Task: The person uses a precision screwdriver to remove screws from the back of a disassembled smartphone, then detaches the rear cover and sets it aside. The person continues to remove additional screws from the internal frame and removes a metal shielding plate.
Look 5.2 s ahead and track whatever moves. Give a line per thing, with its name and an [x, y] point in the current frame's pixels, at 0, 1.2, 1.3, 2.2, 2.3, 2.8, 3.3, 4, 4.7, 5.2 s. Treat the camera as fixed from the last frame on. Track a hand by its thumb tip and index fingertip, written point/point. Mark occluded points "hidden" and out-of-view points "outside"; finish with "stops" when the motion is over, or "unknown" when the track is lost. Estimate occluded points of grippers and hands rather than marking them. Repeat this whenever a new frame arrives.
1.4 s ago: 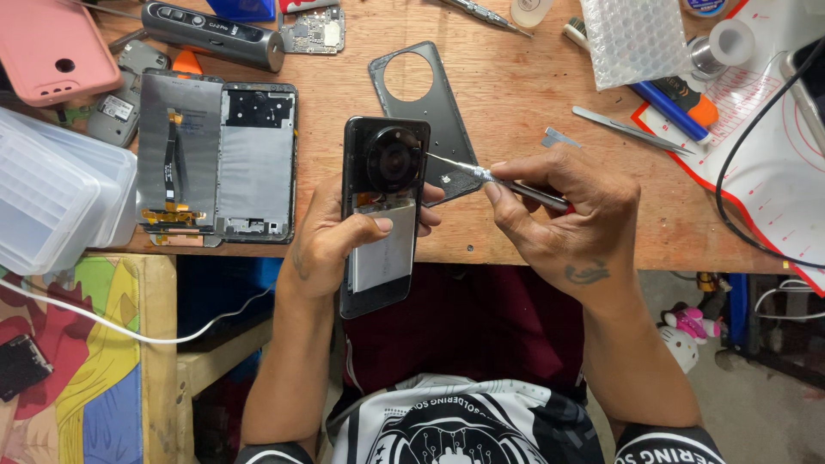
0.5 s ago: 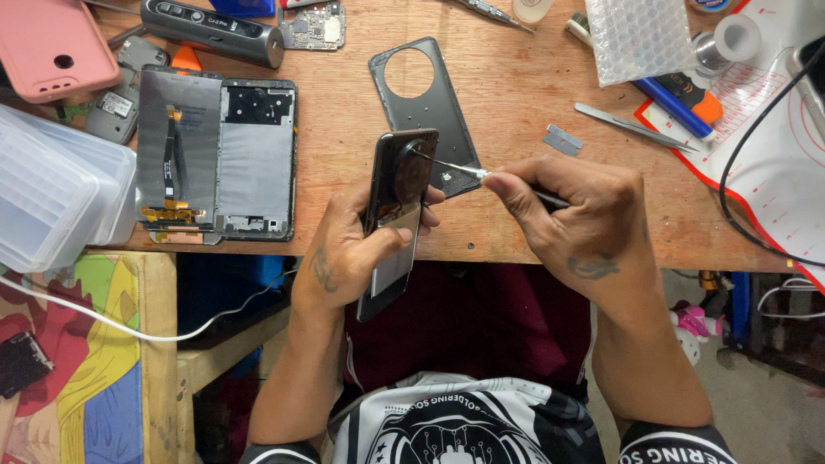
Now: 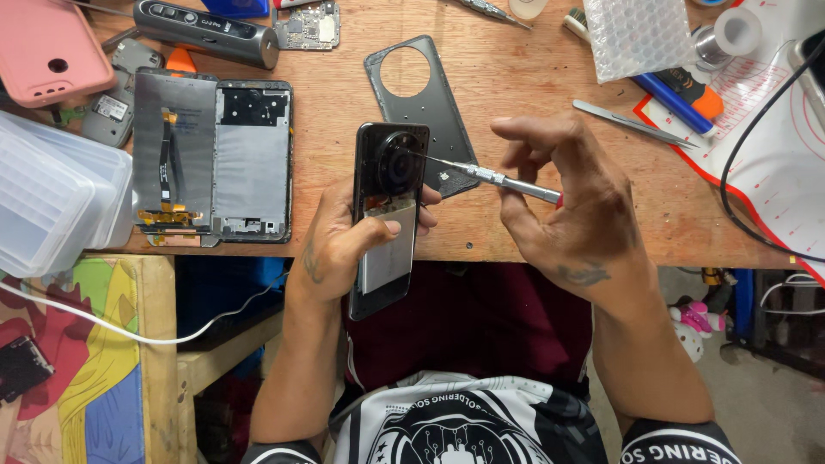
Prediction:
black smartphone with exposed battery: [388, 217] [384, 212] [381, 210] [429, 161] [411, 154] [386, 221] [392, 231] [392, 232] [389, 200] [420, 173]
silver precision screwdriver with red cap: [490, 177] [507, 172] [510, 167] [510, 165] [535, 151] [510, 170] [503, 173] [504, 171] [561, 160] [517, 162]
left hand: [382, 232]/[421, 189] [382, 227]/[417, 188] [391, 220]/[416, 177] [431, 193]/[424, 79] [417, 186]/[414, 76] [385, 234]/[428, 181] [391, 256]/[417, 176] [392, 249]/[417, 161] [392, 232]/[393, 114] [429, 203]/[426, 92]
right hand: [487, 177]/[506, 126] [510, 185]/[510, 178] [508, 173]/[517, 167] [502, 180]/[518, 160] [536, 170]/[562, 151] [496, 173]/[515, 161] [505, 177]/[509, 180] [504, 177]/[510, 145] [552, 169]/[579, 155] [506, 173]/[524, 153]

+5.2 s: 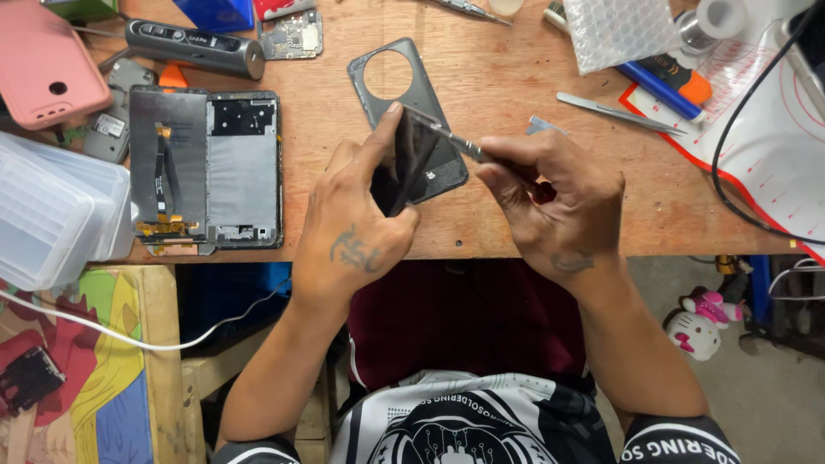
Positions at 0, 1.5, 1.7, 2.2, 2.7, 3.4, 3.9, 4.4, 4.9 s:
black smartphone with exposed battery: [397, 174] [391, 225] [391, 223] [387, 219] [381, 210] [384, 165] [364, 184] [407, 217] [404, 217]
silver precision screwdriver with red cap: [490, 157] [489, 180] [487, 176] [481, 168] [486, 164] [492, 148] [493, 163] [486, 194] [494, 191]
left hand: [408, 203]/[396, 94] [402, 239]/[409, 143] [401, 238]/[408, 140] [398, 232]/[403, 136] [390, 224]/[388, 120] [390, 192]/[364, 93] [371, 195]/[368, 118] [407, 226]/[442, 191] [412, 226]/[443, 187]
right hand: [480, 169]/[495, 148] [487, 181]/[494, 171] [479, 181]/[484, 160] [465, 197]/[505, 124] [478, 176]/[486, 157] [487, 151]/[502, 134] [494, 174]/[508, 156] [482, 197]/[494, 181] [493, 193]/[503, 181]

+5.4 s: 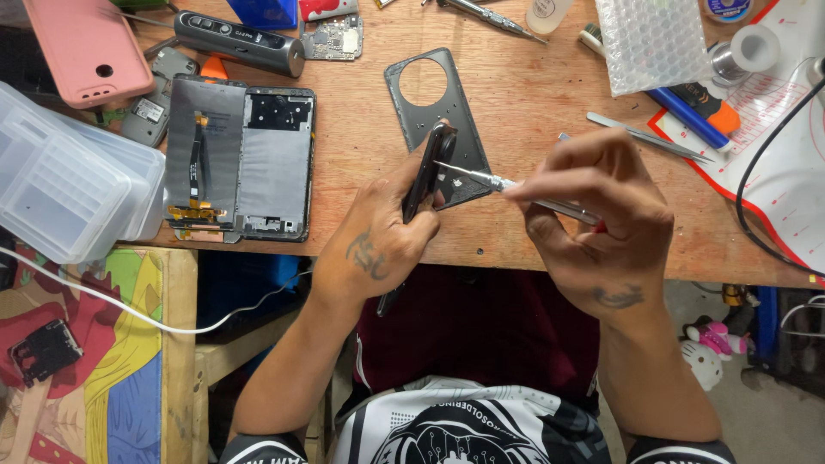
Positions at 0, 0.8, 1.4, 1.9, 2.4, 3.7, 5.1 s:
black smartphone with exposed battery: [419, 204] [411, 185] [410, 185] [407, 178] [407, 149] [392, 168] [406, 177]
silver precision screwdriver with red cap: [520, 191] [511, 168] [511, 168] [506, 161] [529, 163] [502, 177] [508, 167]
left hand: [427, 212]/[443, 123] [421, 193]/[423, 110] [420, 195]/[417, 107] [414, 193]/[402, 104] [414, 181]/[388, 87] [424, 186]/[431, 143] [423, 189]/[421, 101]
right hand: [512, 200]/[524, 179] [511, 176]/[517, 150] [503, 188]/[527, 146] [498, 178]/[508, 156] [521, 178]/[539, 165] [494, 187]/[509, 170] [496, 182]/[507, 162]

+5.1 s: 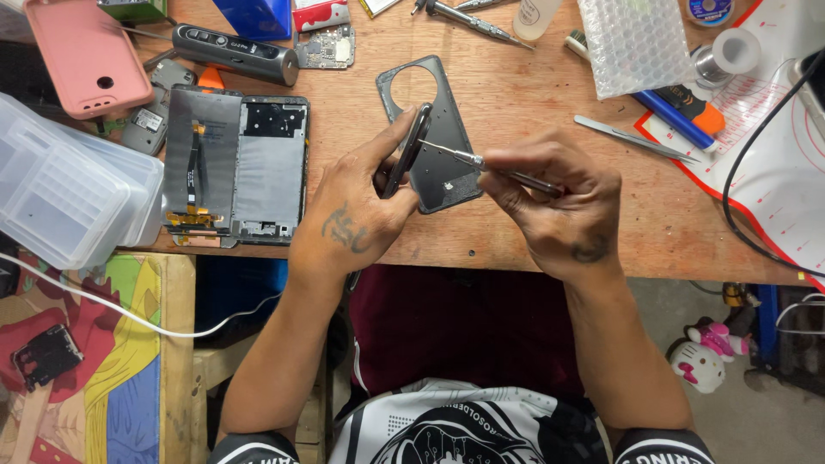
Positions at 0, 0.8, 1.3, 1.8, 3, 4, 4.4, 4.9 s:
black smartphone with exposed battery: [396, 178] [377, 167] [390, 179] [389, 170] [406, 164] [406, 157] [387, 146] [374, 164]
silver precision screwdriver with red cap: [492, 166] [492, 176] [471, 184] [468, 184] [493, 173] [500, 174] [507, 158] [504, 168]
left hand: [411, 189]/[409, 105] [389, 180]/[412, 146] [410, 184]/[432, 149] [403, 187]/[412, 101] [419, 182]/[415, 80] [422, 176]/[402, 84] [402, 165]/[377, 73] [314, 133]/[397, 116]
right hand: [482, 181]/[491, 161] [481, 190]/[496, 172] [463, 194]/[472, 181] [482, 184]/[465, 185] [487, 180]/[492, 166] [487, 188]/[494, 176] [503, 176]/[513, 156] [484, 189]/[484, 177]

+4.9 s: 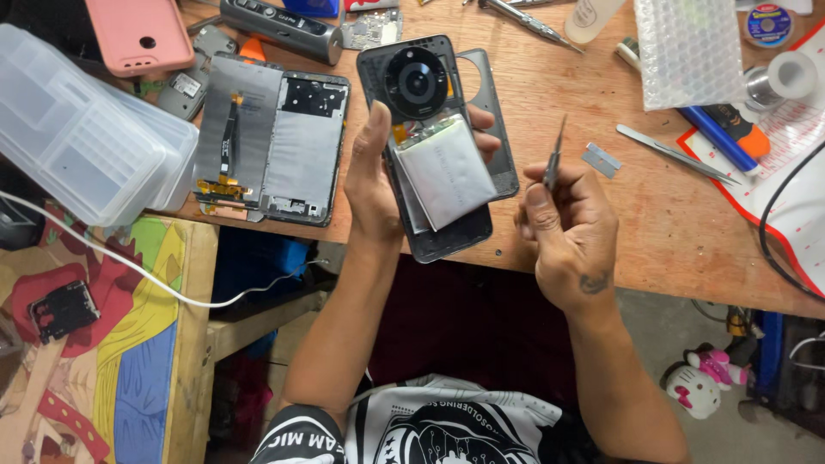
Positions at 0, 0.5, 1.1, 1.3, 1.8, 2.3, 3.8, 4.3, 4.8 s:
black smartphone with exposed battery: [427, 148] [449, 142] [472, 216] [414, 169] [394, 166] [415, 159] [435, 143] [439, 144] [444, 157]
silver precision screwdriver with red cap: [553, 168] [594, 147] [568, 96] [545, 148] [513, 198] [514, 195] [541, 181] [551, 173] [547, 173]
left hand: [372, 110]/[455, 102] [325, 156]/[390, 115] [475, 207]/[491, 189] [416, 155]/[440, 133] [418, 167]/[427, 138] [442, 169]/[447, 146] [459, 142]/[470, 133] [455, 145]/[470, 137] [448, 146]/[472, 128]
right hand: [530, 187]/[529, 174] [545, 171]/[548, 148] [519, 126]/[531, 86] [541, 162]/[530, 121] [506, 202]/[516, 184] [520, 201]/[521, 193] [532, 194]/[529, 175] [539, 185]/[544, 170] [541, 179]/[549, 162]

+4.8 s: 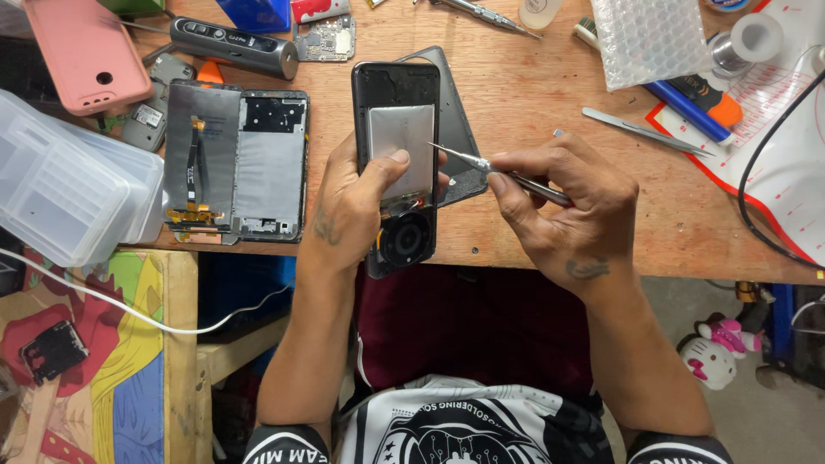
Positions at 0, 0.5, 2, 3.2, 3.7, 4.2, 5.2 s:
black smartphone with exposed battery: [398, 165] [390, 172] [397, 170] [447, 137] [398, 131] [400, 211] [413, 236]
silver precision screwdriver with red cap: [500, 171] [498, 175] [494, 173] [514, 164] [527, 133] [524, 141] [521, 150]
left hand: [398, 154]/[424, 134] [388, 163]/[415, 138] [401, 162]/[422, 149] [443, 187]/[446, 72] [402, 154]/[414, 88] [399, 184]/[431, 172] [402, 211]/[432, 188]
right hand: [495, 177]/[500, 161] [493, 178]/[496, 164] [480, 184]/[477, 154] [507, 174]/[527, 153] [523, 148]/[542, 129] [520, 144]/[534, 138] [519, 154]/[532, 148]

